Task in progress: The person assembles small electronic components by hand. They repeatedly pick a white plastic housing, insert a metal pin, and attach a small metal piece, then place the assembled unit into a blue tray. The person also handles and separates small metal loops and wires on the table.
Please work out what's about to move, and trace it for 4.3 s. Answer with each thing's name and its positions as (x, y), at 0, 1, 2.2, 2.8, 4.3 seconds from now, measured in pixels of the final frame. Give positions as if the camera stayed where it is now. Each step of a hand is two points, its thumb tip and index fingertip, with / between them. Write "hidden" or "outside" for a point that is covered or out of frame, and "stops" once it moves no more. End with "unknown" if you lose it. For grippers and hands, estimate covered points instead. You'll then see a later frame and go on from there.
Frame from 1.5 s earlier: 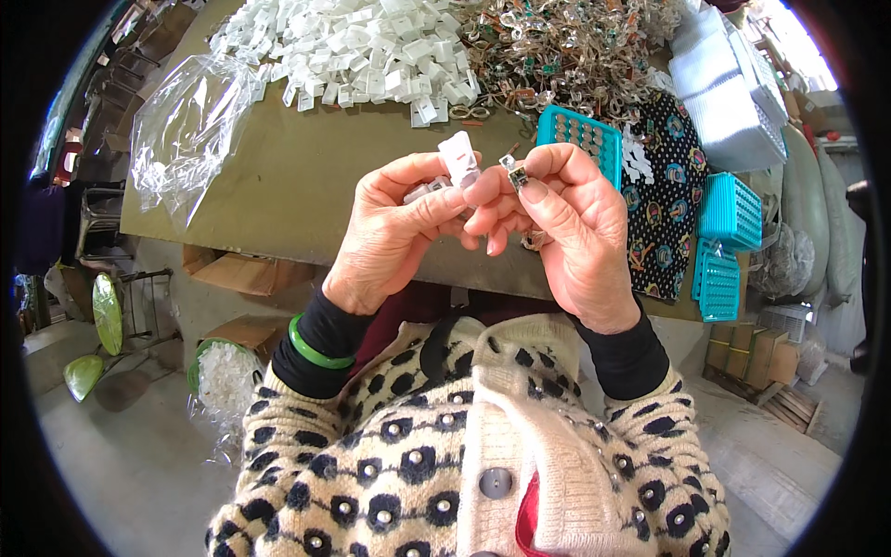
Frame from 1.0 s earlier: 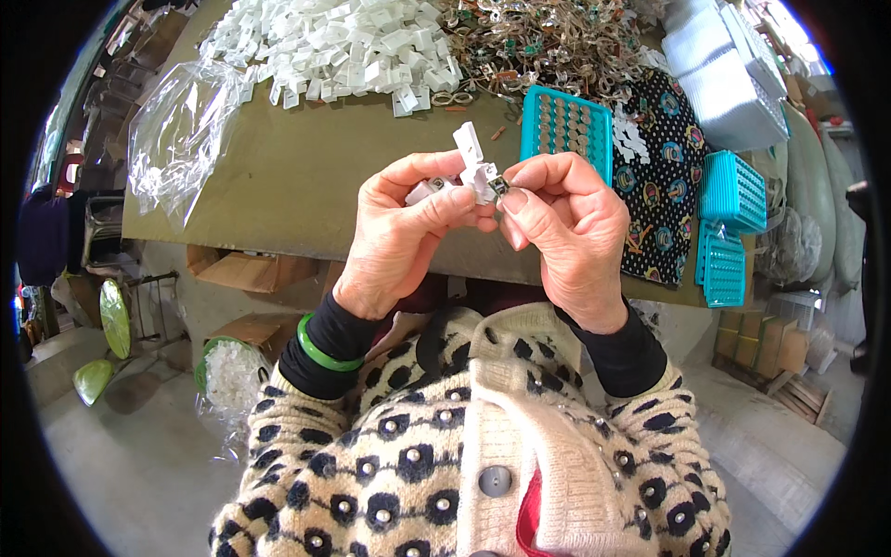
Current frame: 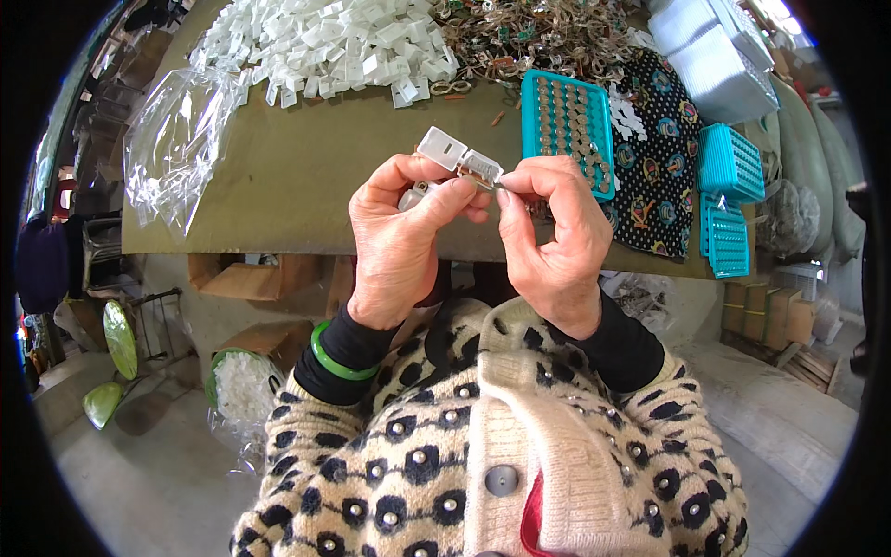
white hinged plastic battery case: (462, 159) (468, 151) (483, 180) (501, 207) (530, 172)
small circuit board with coiled wire: (473, 175) (477, 170) (477, 194) (495, 215) (522, 191)
assembled white battery case with wire: (414, 196) (435, 178) (441, 203) (474, 210) (479, 200)
silver button battery: hidden hidden (588, 144) (577, 152) (529, 180)
left hand: (464, 187)/(450, 177) (467, 169)/(458, 157) (476, 192)/(482, 179) (495, 226)/(491, 202) (525, 202)/(523, 170)
right hand: (506, 190)/(514, 183) (505, 176)/(513, 178) (599, 151)/(599, 145) (582, 156)/(590, 151) (548, 198)/(546, 181)

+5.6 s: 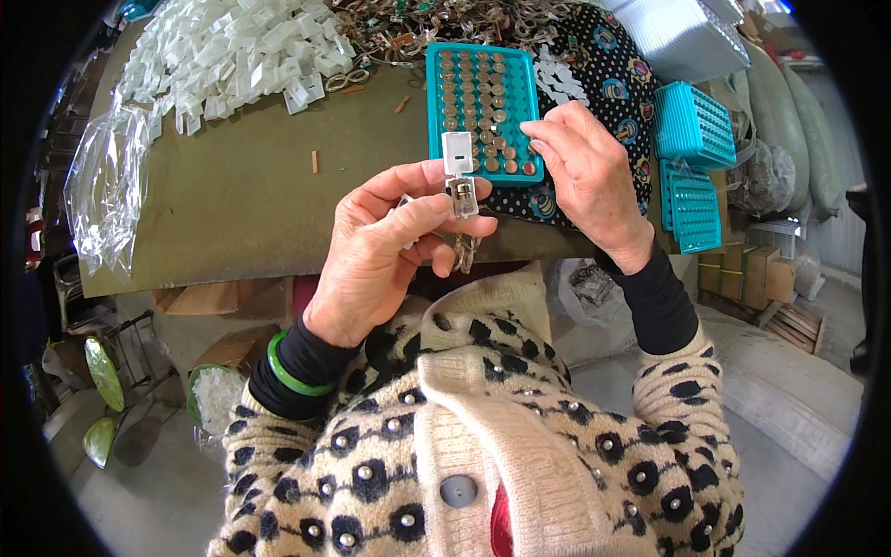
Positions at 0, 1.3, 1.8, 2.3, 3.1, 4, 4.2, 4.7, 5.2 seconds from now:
white hinged plastic battery case: (461, 175) (433, 185) (423, 189) (429, 183) (431, 216) (409, 222) (414, 215) (428, 224) (452, 225)
small circuit board with coiled wire: (454, 192) (425, 202) (418, 207) (415, 195) hidden hidden hidden hidden hidden
assembled white battery case with wire: (405, 203) (374, 220) (367, 223) (373, 213) hidden hidden hidden (381, 230) (397, 232)
small white plastic pull tab: hidden hidden hidden hidden hidden hidden hidden (558, 153) (573, 139)
silver button battery: (532, 148) (434, 200) hidden hidden hidden hidden hidden hidden hidden
left hand: (438, 194)/(452, 170) (409, 211)/(419, 185) (402, 213)/(407, 185) (397, 200)/(408, 181) (402, 194)/(413, 214) (390, 214)/(393, 223) (385, 218)/(385, 205) (409, 222)/(414, 204) (425, 222)/(440, 199)
right hand: (539, 144)/(531, 126) (445, 205)/(450, 197) (426, 198)/(419, 143) (443, 165)/(440, 145) (407, 227)/(417, 184) (387, 233)/(399, 195) (517, 210)/(513, 182) (570, 154)/(573, 153) (585, 151)/(585, 141)

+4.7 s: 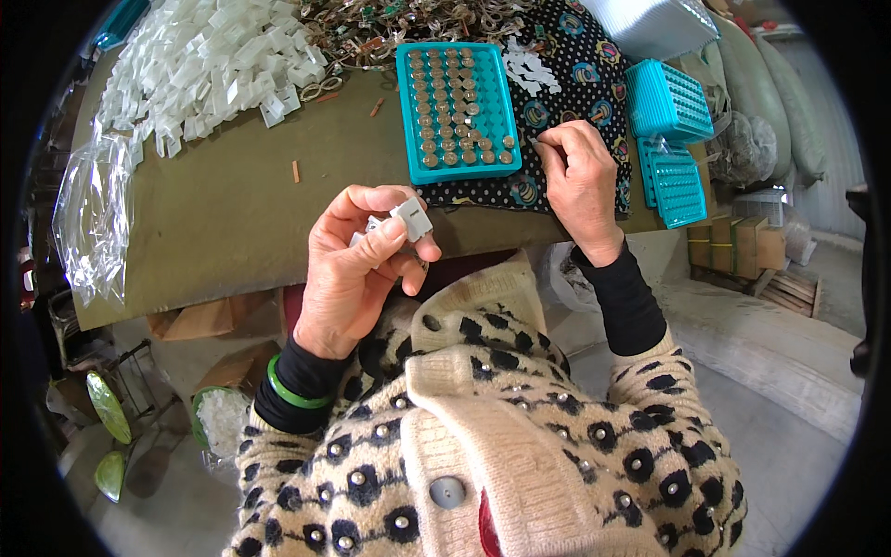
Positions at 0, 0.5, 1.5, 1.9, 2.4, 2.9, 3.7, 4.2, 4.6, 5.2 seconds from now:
white hinged plastic battery case: (412, 220) (435, 220) (417, 226) (420, 228) (401, 235) hidden hidden hidden hidden hidden
small circuit board with coiled wire: hidden hidden hidden hidden hidden hidden hidden (293, 124) (303, 126) (315, 114)
circuit board with orange strip and looped wire: hidden hidden hidden hidden hidden hidden hidden (283, 104) (286, 126) (297, 143)
small white plastic pull tab: (535, 141) (548, 125) (427, 216) (432, 216) hidden hidden hidden hidden hidden hidden
left hand: (393, 220)/(396, 203) (409, 219)/(422, 195) (385, 218)/(406, 194) (390, 219)/(411, 198) (405, 229)/(393, 219) (104, 172)/(93, 166) (309, 94)/(305, 93) (265, 122)/(281, 132) (282, 149)/(291, 156) (330, 197)/(324, 189)
right hand: (547, 140)/(549, 139) (561, 136)/(560, 126) (437, 216)/(444, 209) (443, 214)/(444, 213) (443, 233)/(432, 230) (463, 244)/(462, 240) (432, 232)/(428, 225) (369, 202)/(371, 198) (340, 150)/(331, 158) (334, 134)/(327, 131)

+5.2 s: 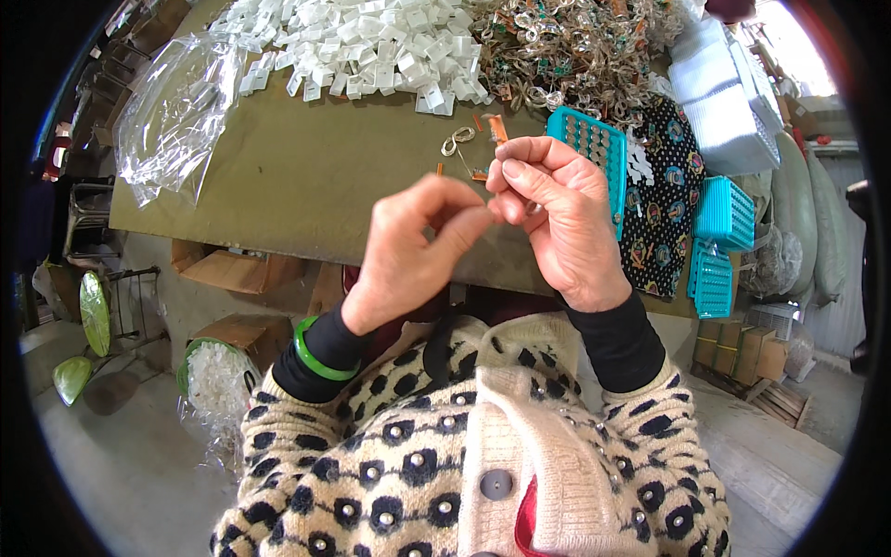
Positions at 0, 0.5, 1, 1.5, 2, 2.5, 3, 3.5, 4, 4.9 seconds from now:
white hinged plastic battery case: hidden hidden hidden hidden hidden hidden hidden (415, 135) (445, 155) (471, 169)
small circuit board with coiled wire: (498, 136) (485, 189) (499, 211) (507, 221) (521, 212) (494, 216) (472, 178) (469, 185) (493, 188) (484, 191)
left hand: (474, 209)/(471, 200) (472, 191)/(477, 173) (475, 205)/(483, 207) (487, 216)/(497, 214) (401, 92)/(400, 92) (371, 112)/(374, 94) (367, 116)/(379, 103) (398, 144)/(406, 128) (462, 175)/(460, 135) (471, 209)/(466, 166)
right hand: (511, 162)/(502, 155) (510, 205)/(509, 193) (517, 221)/(519, 213) (541, 240)/(545, 234) (529, 227)/(528, 219) (505, 226)/(505, 221) (493, 190)/(497, 179) (491, 187)/(494, 183) (508, 195)/(509, 185) (501, 196)/(497, 195)

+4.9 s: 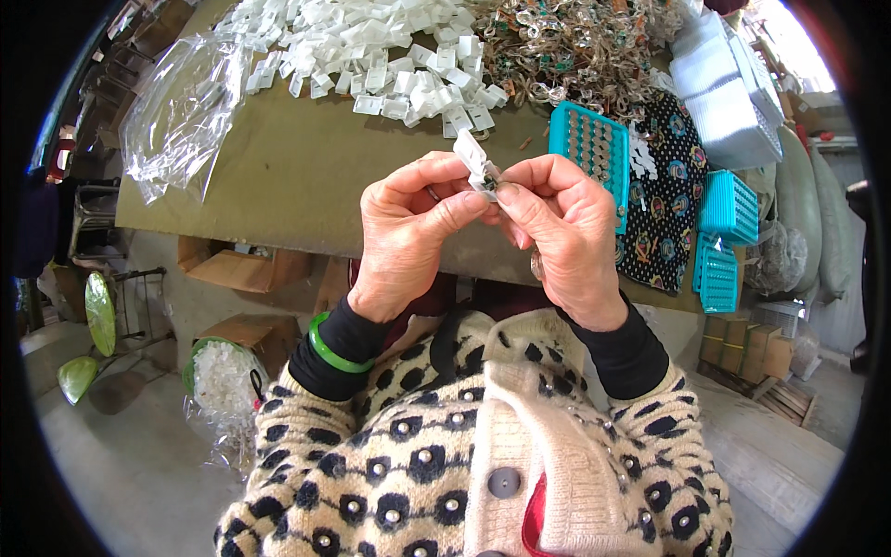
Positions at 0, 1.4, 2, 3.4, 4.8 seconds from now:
white hinged plastic battery case: (476, 162) (478, 179) (476, 174) (519, 214) (565, 204)
small circuit board with coiled wire: (489, 182) (495, 192) (489, 191) (514, 227) (557, 218)
silver button battery: hidden (625, 213) (625, 213) (620, 211) (573, 215)
left hand: (476, 201)/(471, 159) (485, 189)/(481, 161) (478, 184)/(476, 169) (510, 224)/(518, 208) (563, 232)/(562, 203)
right hand: (505, 187)/(502, 187) (507, 204)/(515, 197) (513, 197)/(519, 201) (622, 214)/(625, 203) (579, 231)/(586, 214)

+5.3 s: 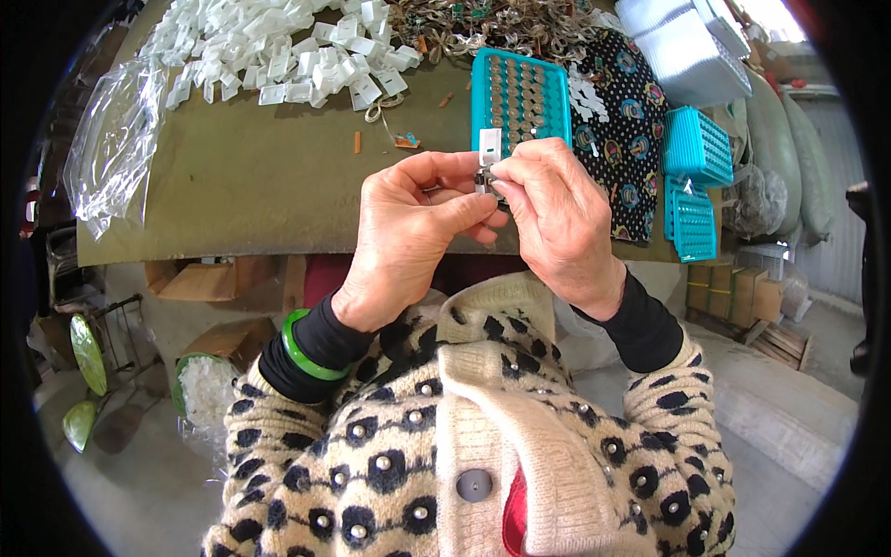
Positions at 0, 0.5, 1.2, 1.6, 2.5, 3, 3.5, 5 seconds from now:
white hinged plastic battery case: (489, 166) (488, 164) (485, 146) (478, 137) (465, 141) (482, 150) (483, 156) (464, 200)
small circuit board with coiled wire: (482, 182) (481, 178) (476, 161) (470, 154) (458, 157) (471, 172) (467, 166) hidden
silver button battery: (490, 177) (489, 174) (490, 154) (482, 149) hidden hidden hidden hidden
silver button battery: hidden hidden hidden (545, 89) (470, 157) (475, 168) (479, 180) hidden
left hand: (487, 194)/(485, 162) (486, 187)/(482, 162) (456, 152)/(478, 138) (452, 160)/(470, 129) (439, 164)/(453, 140) (463, 181)/(464, 157) (458, 171)/(467, 148) (441, 196)/(445, 181)
right hand: (505, 181)/(505, 167) (502, 182)/(505, 173) (548, 81)/(546, 72) (549, 85)/(557, 82) (481, 157)/(485, 144) (487, 161)/(482, 114) (505, 140)/(500, 115) (608, 141)/(610, 137)

